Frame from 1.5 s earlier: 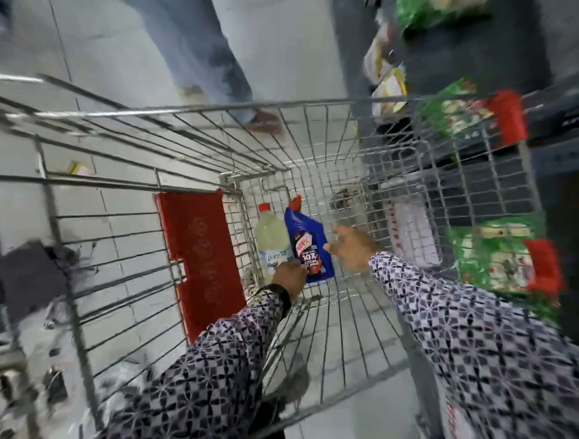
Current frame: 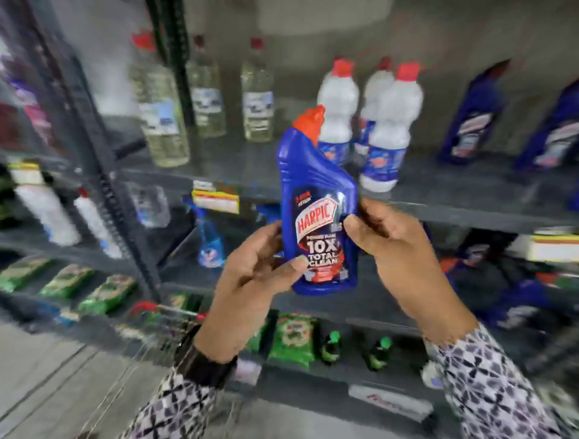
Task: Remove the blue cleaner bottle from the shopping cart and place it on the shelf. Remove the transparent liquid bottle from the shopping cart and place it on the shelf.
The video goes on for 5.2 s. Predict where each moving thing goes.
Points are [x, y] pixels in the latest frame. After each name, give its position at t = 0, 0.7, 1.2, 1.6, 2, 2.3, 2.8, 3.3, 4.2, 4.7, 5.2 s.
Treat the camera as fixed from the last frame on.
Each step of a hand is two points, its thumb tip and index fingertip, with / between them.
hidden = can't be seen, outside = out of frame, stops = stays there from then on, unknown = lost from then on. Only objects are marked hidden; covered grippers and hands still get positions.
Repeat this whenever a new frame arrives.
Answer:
blue Harpic cleaner bottle: [318, 215] [440, 187] [464, 144] [468, 143] [463, 152] stops
transparent liquid bleach bottle: hidden hidden hidden hidden hidden hidden outside outside [236, 213] [373, 140] [250, 119]
left hand: [299, 266]/[303, 233] [432, 233]/[446, 196] [452, 172]/[458, 153] [461, 177]/[447, 145] [250, 275]/[255, 266] outside/[89, 434] outside outside [258, 280]/[246, 239] [368, 261]/[358, 194] [256, 196]/[253, 155]
right hand: [344, 221]/[331, 207] [506, 192]/[491, 170] [492, 151]/[490, 142] [501, 158]/[510, 145] [285, 255]/[279, 241] [134, 385]/[131, 376] outside outside [233, 178]/[240, 179] [409, 67]/[375, 71] [255, 82]/[254, 75]

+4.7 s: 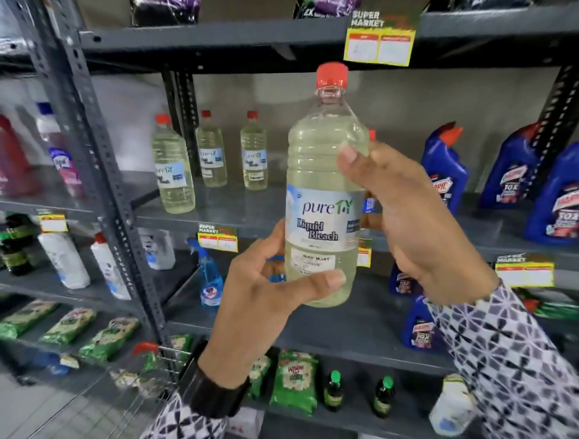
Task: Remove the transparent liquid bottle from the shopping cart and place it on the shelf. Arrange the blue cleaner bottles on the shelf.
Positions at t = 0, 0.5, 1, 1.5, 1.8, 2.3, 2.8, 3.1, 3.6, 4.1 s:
transparent liquid bleach bottle: [326, 195] [250, 177] [227, 172] stops
left hand: [333, 280]/[324, 231] [254, 235]/[252, 203] [232, 210]/[231, 189] [213, 199]/[217, 180] [210, 207]/[211, 184] [216, 206]/[213, 180] [216, 206]/[212, 181] [212, 201]/[205, 181] [399, 217]/[407, 207] [440, 214]/[430, 197]
right hand: [343, 152]/[326, 151] [253, 151]/[252, 145] [222, 154]/[230, 142] [230, 211]/[241, 187] [229, 213]/[237, 189] [234, 211]/[240, 186] [232, 210]/[240, 183] [242, 209]/[252, 180] [426, 217]/[425, 199] [450, 222]/[453, 203]

